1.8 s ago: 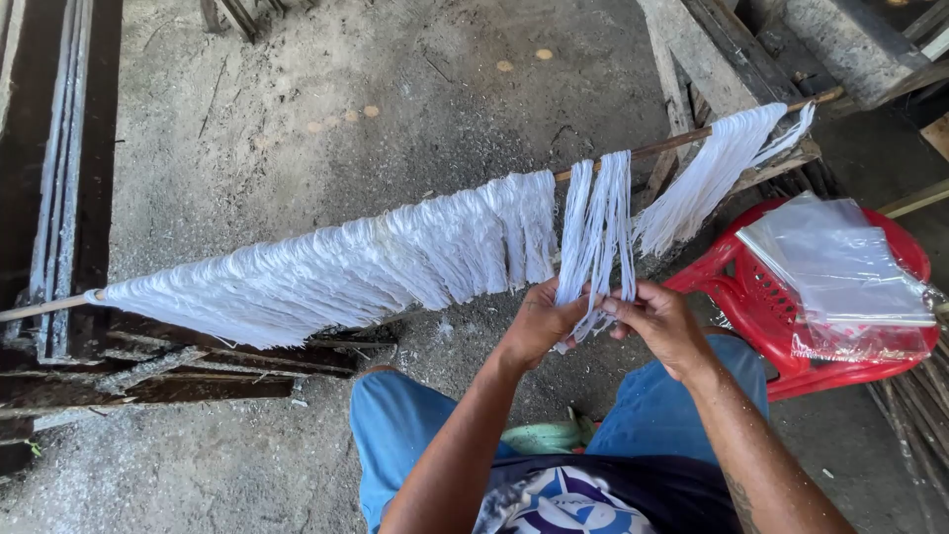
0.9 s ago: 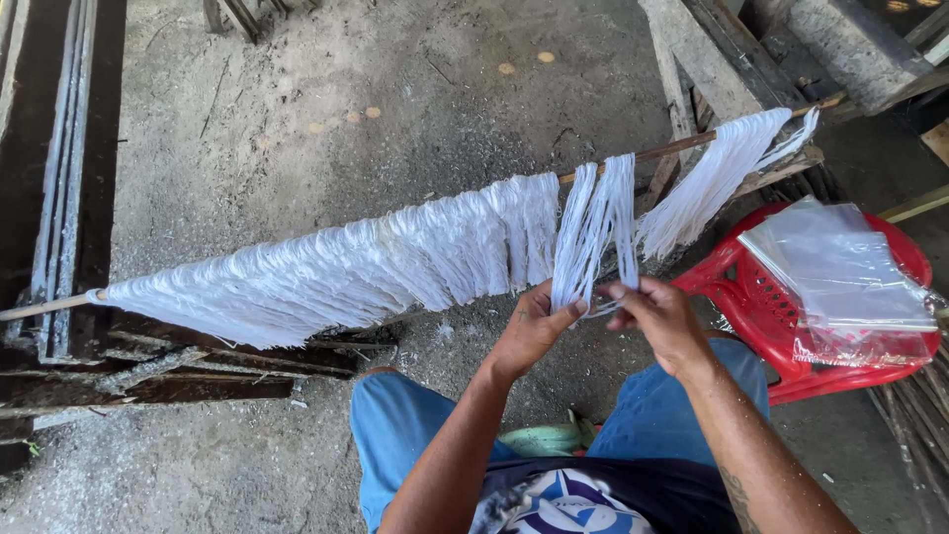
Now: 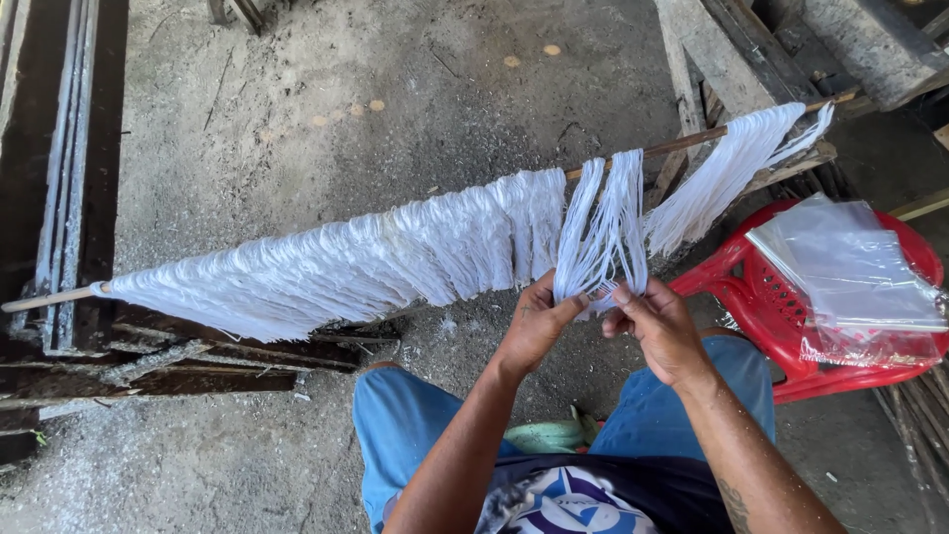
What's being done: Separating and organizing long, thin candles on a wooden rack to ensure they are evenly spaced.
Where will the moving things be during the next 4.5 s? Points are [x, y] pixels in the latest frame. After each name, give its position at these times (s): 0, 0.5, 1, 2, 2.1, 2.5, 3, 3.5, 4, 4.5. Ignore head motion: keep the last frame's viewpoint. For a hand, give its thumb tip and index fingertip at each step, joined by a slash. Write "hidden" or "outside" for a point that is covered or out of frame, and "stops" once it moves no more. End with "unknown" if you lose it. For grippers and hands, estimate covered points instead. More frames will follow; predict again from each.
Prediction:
left hand: [595, 299]/[589, 291] [594, 296]/[589, 273] [600, 303]/[601, 317] [617, 296]/[611, 289] [619, 297]/[614, 290] [613, 297]/[601, 302] [621, 318]/[609, 318] [600, 314]/[592, 312] [605, 319]/[597, 313] [608, 273]/[609, 264]
right hand: [616, 293]/[615, 294] [616, 296]/[605, 293] [615, 289]/[595, 302] [625, 324]/[618, 313] [634, 296]/[624, 287] [636, 285]/[636, 290] [611, 307]/[611, 305] [642, 303]/[643, 305] [615, 267]/[618, 261] [621, 275]/[623, 282]

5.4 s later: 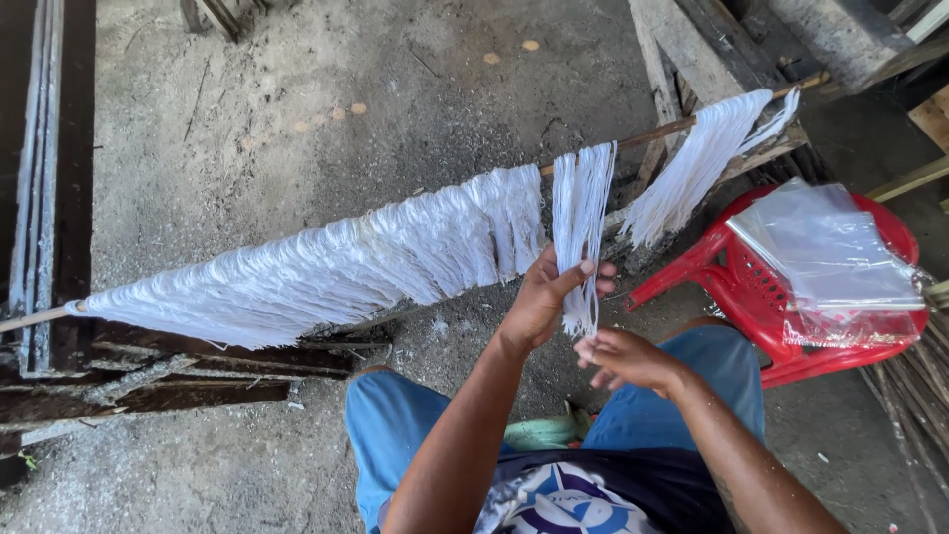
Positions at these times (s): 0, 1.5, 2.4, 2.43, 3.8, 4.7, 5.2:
left hand: [595, 266]/[588, 254] [593, 270]/[587, 272] [581, 304]/[573, 305] [581, 304]/[574, 305] [563, 292]/[555, 298] [553, 300]/[561, 304] [523, 282]/[532, 282]
right hand: [583, 348]/[581, 346] [592, 288]/[594, 288] [600, 291]/[602, 290] [598, 291]/[600, 290] [576, 278]/[584, 282] [586, 268]/[579, 260] [589, 275]/[585, 279]

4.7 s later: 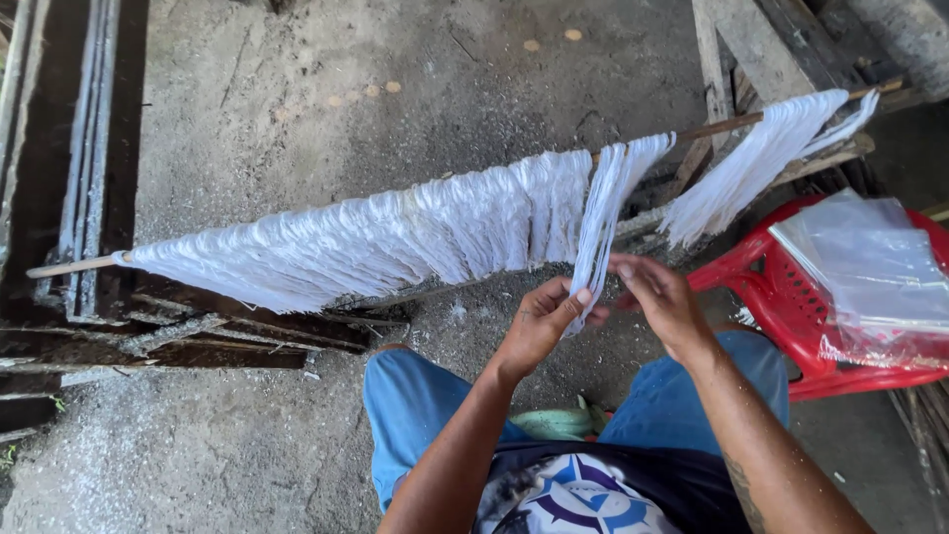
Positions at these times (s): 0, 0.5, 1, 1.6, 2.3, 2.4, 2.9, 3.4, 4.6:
left hand: [586, 292]/[592, 297] [556, 272]/[564, 273] [572, 270]/[577, 275] [565, 274]/[568, 269] [606, 291]/[601, 273] [607, 292]/[604, 285] [589, 292]/[582, 290] [570, 300]/[570, 308] [566, 300]/[586, 307]
right hand: [620, 264]/[612, 255] [624, 270]/[619, 274] [628, 275]/[619, 279] [637, 264]/[625, 272] [618, 323]/[615, 311] [625, 278]/[618, 268] [620, 284]/[615, 283] [669, 254]/[662, 254] [620, 276]/[612, 279]

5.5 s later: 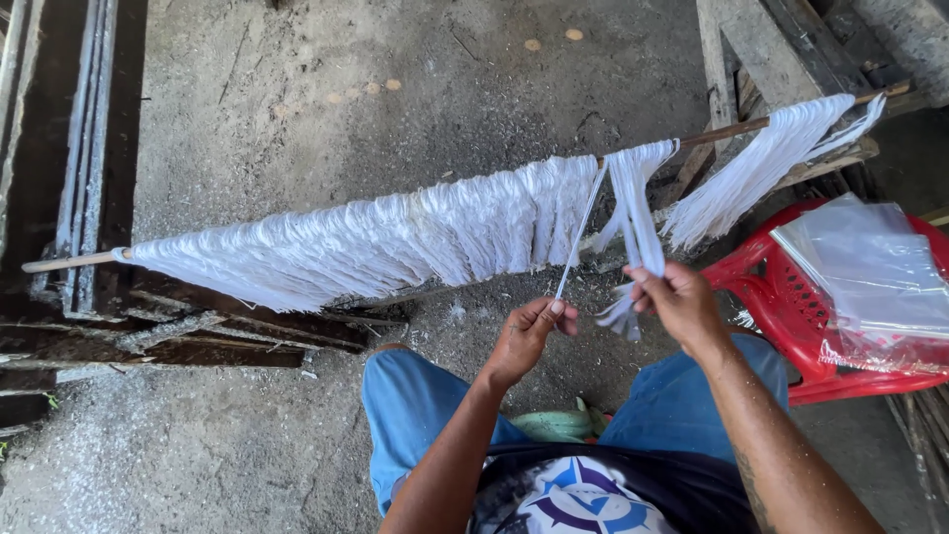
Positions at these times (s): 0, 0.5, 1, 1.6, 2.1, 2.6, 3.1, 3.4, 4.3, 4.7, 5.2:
thick bunch of white candle wicks: [630, 220] [424, 319] [425, 313] [641, 208] [621, 215] stops
left hand: [560, 302]/[578, 312] [446, 449]/[458, 445] [429, 363]/[435, 342] [611, 260]/[606, 285] [593, 272]/[601, 274] [604, 266]/[617, 268] [572, 265]/[579, 270] [567, 261]/[576, 260] [596, 285]/[599, 291] [588, 288]/[587, 281] [598, 293]/[596, 292]
right hand: [639, 270]/[637, 286] [436, 388]/[432, 406] [443, 421]/[433, 433] [618, 266]/[615, 267] [636, 280]/[623, 283] [619, 316]/[618, 309] [609, 269]/[610, 266] [620, 266]/[617, 272] [589, 280]/[591, 276] [606, 280]/[604, 281] [598, 285]/[596, 278]

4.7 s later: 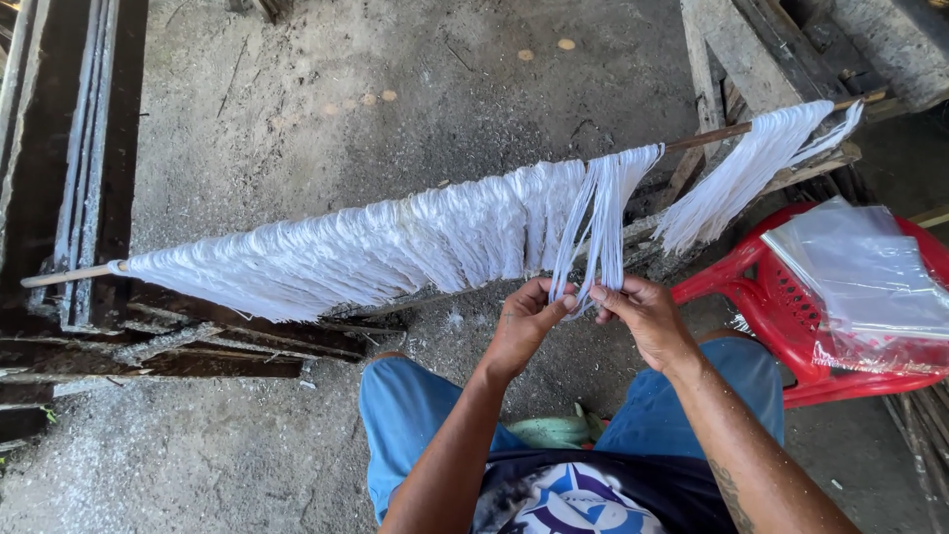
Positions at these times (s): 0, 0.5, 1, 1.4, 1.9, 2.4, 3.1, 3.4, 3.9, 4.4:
thick bunch of white candle wicks: [599, 225] [595, 229] [595, 230] [595, 225] [603, 224] [608, 225] [730, 202] [711, 184] stops
thin bunch of white candle wicks: hidden hidden hidden hidden hidden hidden [566, 218] [566, 218] [621, 194] [622, 227]
left hand: [575, 297]/[574, 291] [584, 302]/[583, 301] [588, 308]/[575, 310] [575, 305]/[561, 306] [555, 304]/[570, 309] [591, 338]/[596, 359] [551, 333]/[559, 333] [529, 236]/[542, 229] [563, 181]/[569, 158] [601, 221]/[611, 194]
right hand: [593, 289]/[592, 289] [585, 294]/[583, 287] [585, 291]/[585, 286] [601, 289]/[601, 284] [629, 280]/[616, 282] [592, 302]/[579, 306] [700, 277]/[691, 274] [624, 256]/[620, 252] [634, 178]/[639, 167] [610, 272]/[600, 271]

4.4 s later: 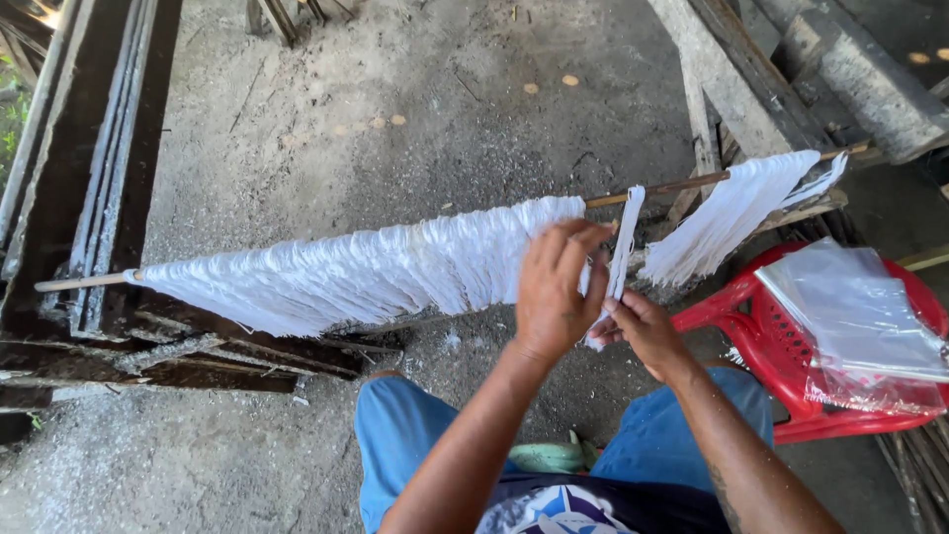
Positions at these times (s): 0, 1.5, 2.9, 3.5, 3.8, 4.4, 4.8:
thin bunch of white candle wicks: [620, 260] [610, 271] [603, 271] [603, 267] [601, 265] [601, 269] [611, 263]
left hand: [601, 254]/[611, 229] [595, 329]/[589, 329] [597, 322]/[595, 316] [583, 319]/[577, 316] [576, 323]/[582, 328] [570, 320]/[576, 320] [566, 318]/[573, 321]
right hand: [608, 303]/[598, 301] [637, 317]/[635, 317] [632, 330]/[624, 321] [632, 317]/[631, 313] [665, 297]/[662, 293] [597, 280]/[590, 279] [613, 311]/[606, 313]

